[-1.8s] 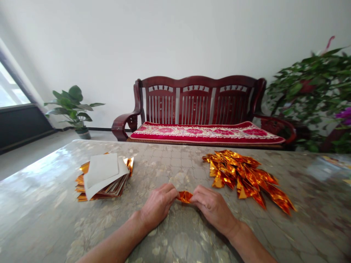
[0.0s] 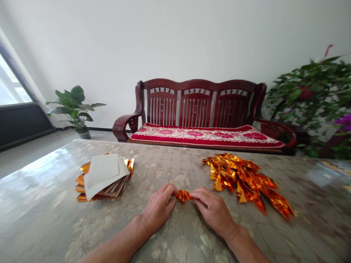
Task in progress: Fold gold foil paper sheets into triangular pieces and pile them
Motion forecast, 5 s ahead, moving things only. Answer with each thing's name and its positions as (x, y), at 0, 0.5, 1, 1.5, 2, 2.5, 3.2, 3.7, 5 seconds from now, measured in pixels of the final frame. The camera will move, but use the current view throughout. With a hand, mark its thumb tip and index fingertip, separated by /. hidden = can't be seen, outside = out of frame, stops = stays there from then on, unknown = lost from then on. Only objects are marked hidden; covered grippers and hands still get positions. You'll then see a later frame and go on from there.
folded gold foil piece: (183, 196) (185, 191) (198, 178) (254, 166) (266, 169) hidden hidden hidden hidden
left hand: (173, 199)/(178, 196) (171, 195)/(174, 187) (170, 193)/(174, 184) (171, 193)/(176, 189) (172, 194)/(176, 192) (173, 194)/(177, 195) (174, 195)/(177, 199) (172, 193)/(177, 192) (102, 187)/(108, 176)
right hand: (197, 198)/(189, 197) (201, 194)/(193, 195) (210, 185)/(205, 184) (255, 170)/(249, 167) (279, 177)/(273, 173) (268, 179)/(260, 175) (266, 180)/(257, 172) (220, 182)/(210, 179) (206, 194)/(198, 192)

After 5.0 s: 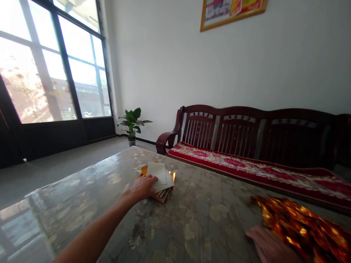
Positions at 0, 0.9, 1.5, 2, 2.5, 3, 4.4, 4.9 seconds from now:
gold foil sheet with white back: (157, 172) (157, 173) (212, 205) (223, 220) (225, 219) (243, 226) (239, 226) (235, 232)
gold foil sheet with white back: hidden hidden hidden hidden hidden (210, 206) (163, 176) (160, 178)
left hand: (153, 190)/(157, 182) (151, 181)/(155, 183) (199, 204)/(199, 211) (208, 214)/(205, 220) (209, 209)/(205, 212) (204, 203)/(199, 211) (167, 189)/(168, 181) (228, 257)/(246, 238)
right hand: (260, 242)/(247, 235) (258, 242)/(247, 236) (247, 236)/(239, 222) (247, 230)/(241, 220) (245, 232)/(253, 246) (250, 227)/(259, 242) (262, 242)/(262, 247) (256, 247)/(249, 250)

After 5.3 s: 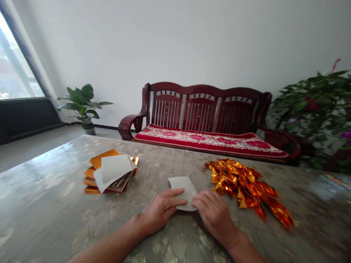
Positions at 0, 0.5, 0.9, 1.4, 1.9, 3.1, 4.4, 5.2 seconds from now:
left hand: (175, 208)/(188, 205) (179, 210)/(179, 212) (177, 206)/(176, 211) (175, 203)/(171, 207) (174, 204)/(170, 208) (174, 202)/(168, 208) (173, 204)/(168, 206) (176, 204)/(182, 203)
right hand: (198, 202)/(194, 206) (193, 209)/(192, 211) (196, 204)/(198, 209) (195, 202)/(198, 208) (193, 202)/(198, 210) (194, 203)/(200, 210) stops

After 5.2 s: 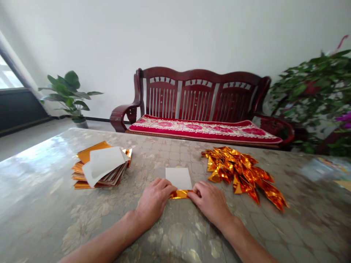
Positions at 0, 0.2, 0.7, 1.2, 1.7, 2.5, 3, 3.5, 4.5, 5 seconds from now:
gold foil sheet with white back: (179, 182) (179, 182) (178, 183) (178, 182) (179, 183) (173, 181) (174, 194) (170, 215) (170, 216) (180, 190)
left hand: (171, 193)/(178, 192) (173, 199)/(183, 198) (175, 208)/(183, 199) (174, 208)/(178, 202) (165, 209)/(171, 203) (173, 204)/(178, 203) (170, 192)/(177, 183) (169, 195)/(171, 189) (170, 191)/(172, 195) (164, 195)/(176, 192)
right hand: (190, 192)/(197, 197) (191, 191)/(197, 196) (191, 191)/(194, 191) (186, 199)/(183, 200) (197, 195)/(194, 201) (189, 193)/(185, 188) (186, 198)/(179, 188) (184, 200)/(176, 195) (186, 197)/(186, 199) (200, 197)/(190, 196)

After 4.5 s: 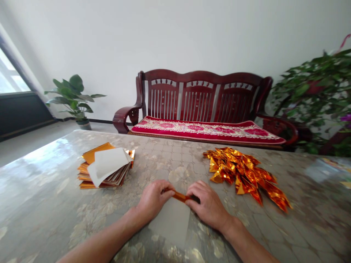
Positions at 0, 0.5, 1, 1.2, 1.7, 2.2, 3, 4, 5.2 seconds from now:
gold foil sheet with white back: (173, 216) (182, 190) (185, 182) (185, 183) (182, 184) (182, 184) (182, 184) (182, 184) (180, 181)
left hand: (173, 191)/(174, 195) (167, 195)/(178, 192) (171, 192)/(177, 191) (174, 194)/(175, 196) (175, 190)/(172, 196) (173, 189)/(167, 194) (174, 190)/(168, 189) (171, 208)/(179, 196) (169, 187)/(168, 181)
right hand: (188, 197)/(188, 199) (202, 197)/(193, 196) (198, 194)/(192, 196) (194, 195)/(192, 198) (191, 192)/(193, 198) (192, 192)/(196, 198) (191, 193)/(196, 195) (195, 198)/(191, 202) (191, 195)/(193, 199)

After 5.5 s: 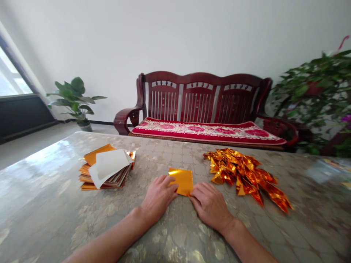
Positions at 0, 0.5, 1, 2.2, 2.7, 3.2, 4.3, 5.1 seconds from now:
left hand: (176, 193)/(177, 189) (173, 195)/(172, 195) (173, 195)/(173, 196) (179, 188)/(178, 192) (186, 190)/(185, 193) (177, 196)/(179, 186) (174, 189)/(170, 194) (175, 190)/(167, 193)
right hand: (192, 195)/(192, 198) (191, 192)/(189, 192) (190, 190)/(189, 191) (196, 186)/(195, 178) (186, 196)/(183, 189) (196, 190)/(191, 190) (192, 191)/(194, 194) (193, 189)/(196, 194)

